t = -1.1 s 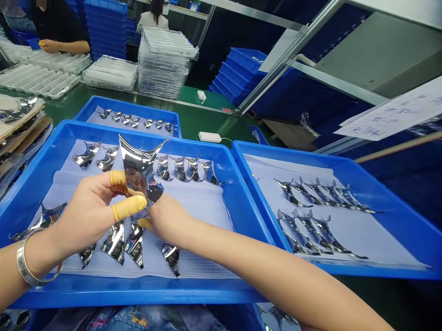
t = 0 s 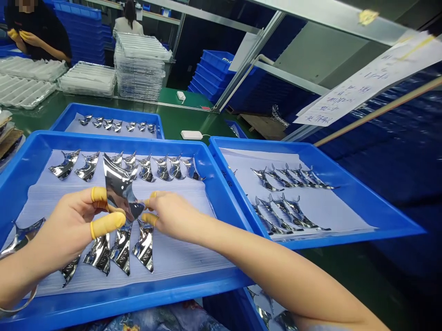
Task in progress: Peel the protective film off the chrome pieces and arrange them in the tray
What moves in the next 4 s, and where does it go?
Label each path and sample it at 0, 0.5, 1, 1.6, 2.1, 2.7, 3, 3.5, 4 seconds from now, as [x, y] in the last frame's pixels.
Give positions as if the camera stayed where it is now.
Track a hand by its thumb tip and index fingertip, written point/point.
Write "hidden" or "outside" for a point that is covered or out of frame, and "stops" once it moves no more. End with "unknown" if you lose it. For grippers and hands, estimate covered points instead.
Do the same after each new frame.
chrome piece: [121, 190] [148, 212] [151, 218] [150, 235] [151, 232] [148, 235] [146, 223] [141, 223] [145, 227]
left hand: [129, 214]/[130, 208] [140, 241]/[136, 239] [142, 240]/[143, 237] [138, 229]/[140, 224] [137, 231]/[143, 224] [140, 232]/[142, 244] [139, 227]/[146, 232] [134, 225]/[140, 229] [132, 226]/[137, 232]
right hand: [145, 216]/[144, 213] [152, 235]/[149, 233] [150, 241]/[152, 241] [147, 238]/[144, 238] [154, 232]/[150, 238] [158, 234]/[154, 230] [154, 219]/[150, 228] [150, 222]/[144, 227] [149, 236]/[147, 245]

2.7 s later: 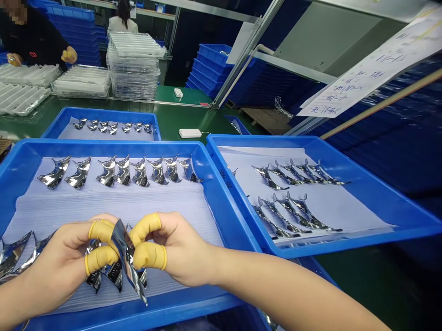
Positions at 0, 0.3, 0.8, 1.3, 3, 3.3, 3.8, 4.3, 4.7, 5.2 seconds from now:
chrome piece: [127, 256] [126, 240] [122, 241] [127, 244] [136, 229] [134, 227] [129, 232] [129, 234] [128, 235] [123, 225]
left hand: [121, 250]/[122, 264] [121, 244]/[126, 251] [114, 242]/[120, 248] [113, 243]/[118, 250] [99, 248]/[111, 269] [92, 258]/[120, 269] [116, 232]/[123, 234] [117, 231]/[122, 236] [120, 228]/[126, 244] [114, 261]/[109, 273]
right hand: [129, 262]/[135, 249] [132, 238]/[130, 246] [131, 239]/[124, 245] [129, 256]/[127, 265] [135, 211]/[148, 216] [130, 220]/[134, 223] [132, 219]/[142, 227] [134, 225]/[136, 229] [135, 229]/[129, 231] [124, 232]/[130, 235]

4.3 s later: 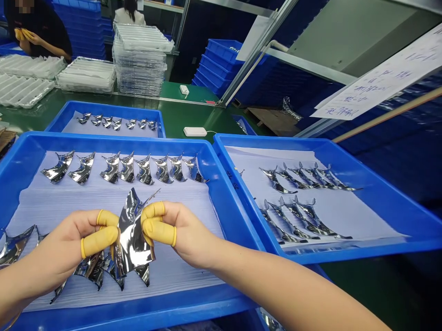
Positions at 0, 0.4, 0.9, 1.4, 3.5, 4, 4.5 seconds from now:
chrome piece: [133, 234] [133, 235] [127, 223] [124, 238] [163, 255] stops
chrome piece: [276, 180] [276, 180] [276, 180] [276, 180] [276, 180] [284, 181] [290, 182]
left hand: [122, 231]/[127, 236] [126, 228]/[130, 244] [118, 261]/[113, 274] [117, 258]/[111, 273] unknown
right hand: [142, 228]/[141, 229] [143, 232]/[135, 231] [129, 232]/[134, 235] [128, 241]/[136, 237] [169, 232]/[170, 219] [279, 191]/[280, 190] [277, 173]/[277, 166]

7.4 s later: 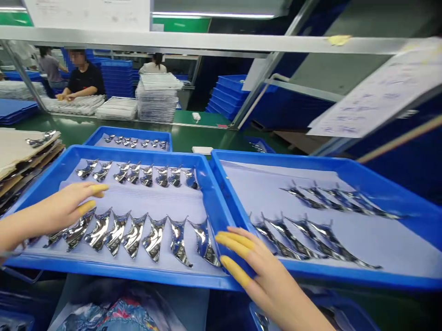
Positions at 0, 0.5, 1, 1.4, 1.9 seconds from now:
chrome piece: [154, 239] [154, 239] [154, 239] [154, 239] [157, 251]
blue plastic tray: [135, 207] [140, 206] [137, 208] [130, 207] [124, 205]
right hand: [222, 251]/[213, 236] [221, 259]/[215, 246] [222, 259]/[215, 249] [225, 258]/[216, 251] [227, 260]/[217, 253]

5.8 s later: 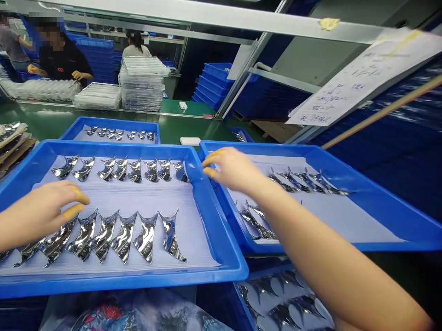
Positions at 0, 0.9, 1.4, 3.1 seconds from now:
chrome piece: [146, 237] [167, 235] [174, 242] [174, 242]
chrome piece: [105, 236] [105, 236] [102, 242] [94, 238]
chrome piece: [83, 237] [83, 237] [83, 237] [64, 237]
chrome piece: [171, 237] [200, 239] [190, 217] [190, 217]
left hand: [95, 206]/[96, 210] [172, 218]/[166, 215] [102, 219]/[101, 223] [80, 214]/[79, 210]
right hand: [199, 172]/[199, 176] [201, 218]/[197, 217] [129, 223]/[131, 220] [111, 217]/[110, 217]

